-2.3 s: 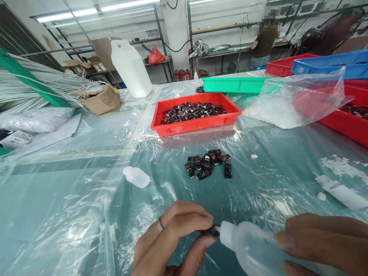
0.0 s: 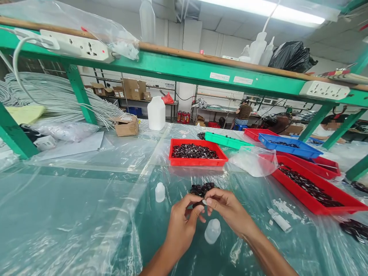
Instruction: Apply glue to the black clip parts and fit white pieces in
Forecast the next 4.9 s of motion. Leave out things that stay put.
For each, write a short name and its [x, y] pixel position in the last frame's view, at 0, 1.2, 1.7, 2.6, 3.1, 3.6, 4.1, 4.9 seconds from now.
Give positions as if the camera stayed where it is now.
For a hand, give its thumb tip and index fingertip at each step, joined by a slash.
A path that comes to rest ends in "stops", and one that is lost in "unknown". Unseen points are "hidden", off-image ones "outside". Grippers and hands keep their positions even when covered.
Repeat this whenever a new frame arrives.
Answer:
black clip part: [198, 204] [199, 207] [196, 203] [192, 202] [187, 199] [190, 203] [197, 202] [198, 203]
left hand: [204, 203]/[206, 206] [203, 205]/[205, 206] [202, 201]/[203, 204] [195, 201]/[198, 201] [198, 194]/[197, 198] [203, 197]/[197, 198] [205, 200]/[205, 201] [201, 203]/[209, 198]
right hand: [205, 198]/[204, 205] [206, 201]/[206, 208] [207, 203]/[199, 200] [200, 208]/[192, 197] [285, 194]/[285, 192] [297, 214]/[297, 212] [271, 210]/[267, 210] [209, 203]/[203, 202]

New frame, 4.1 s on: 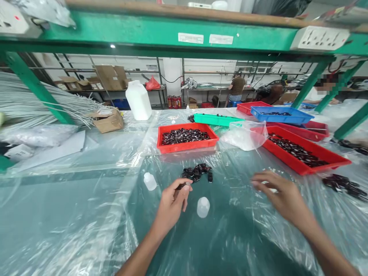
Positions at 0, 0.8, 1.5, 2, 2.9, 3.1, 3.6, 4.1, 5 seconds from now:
translucent glue squeeze bottle: [203, 207] [203, 207] [203, 207] [203, 207] [203, 207] [203, 207] [203, 207] [202, 208] [214, 184]
black clip part: hidden hidden hidden hidden hidden hidden hidden [183, 177] [194, 181]
left hand: [189, 183]/[191, 184] [183, 188]/[191, 182] [181, 190]/[189, 182] [182, 192]/[189, 183] [188, 151]/[185, 151] [194, 130]/[190, 128] [187, 171]/[184, 169] [189, 174]/[186, 170] [196, 184]/[197, 179]
right hand: [255, 182]/[253, 181] [190, 187]/[184, 187] [191, 190]/[183, 187] [192, 198]/[182, 187] [225, 167]/[221, 162] [220, 170]/[217, 165] [213, 202]/[210, 193] [206, 213]/[204, 202] [215, 188]/[207, 178]

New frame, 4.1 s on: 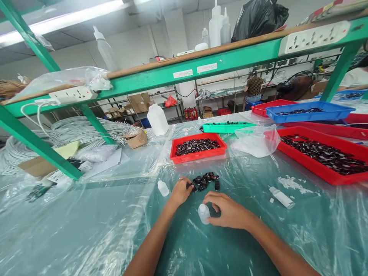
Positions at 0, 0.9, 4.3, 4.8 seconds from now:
translucent glue squeeze bottle: [204, 214] [211, 191] hidden hidden
black clip part: [189, 185] [194, 188] [203, 200] [203, 199]
left hand: [195, 182]/[193, 178] [195, 190]/[196, 186] [199, 201]/[205, 194] [200, 200]/[205, 194]
right hand: [204, 218]/[205, 208] [210, 195]/[203, 185] unknown

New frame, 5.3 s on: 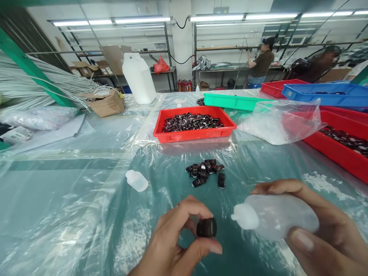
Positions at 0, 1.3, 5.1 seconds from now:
translucent glue squeeze bottle: [276, 217] [270, 226] hidden
left hand: [219, 238]/[214, 223] [201, 222]/[216, 209] unknown
right hand: [278, 227]/[267, 198] [264, 238]/[263, 204] unknown

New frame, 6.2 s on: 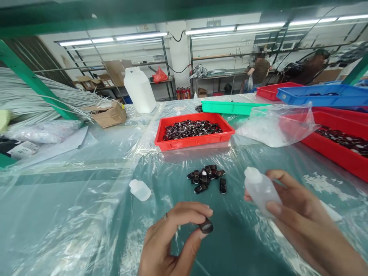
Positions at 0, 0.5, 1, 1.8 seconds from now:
translucent glue squeeze bottle: [263, 193] [200, 256] stops
black clip part: [206, 226] [181, 192] [177, 193] [165, 217]
small white insert piece: [304, 210] [304, 210] [271, 209] [178, 207]
left hand: [198, 223]/[205, 221] [181, 197]/[179, 191] [178, 199]/[177, 192] [170, 216]/[174, 219]
right hand: [263, 202]/[265, 186] outside/[205, 230] [297, 215]/[299, 211] [183, 224]/[163, 224]

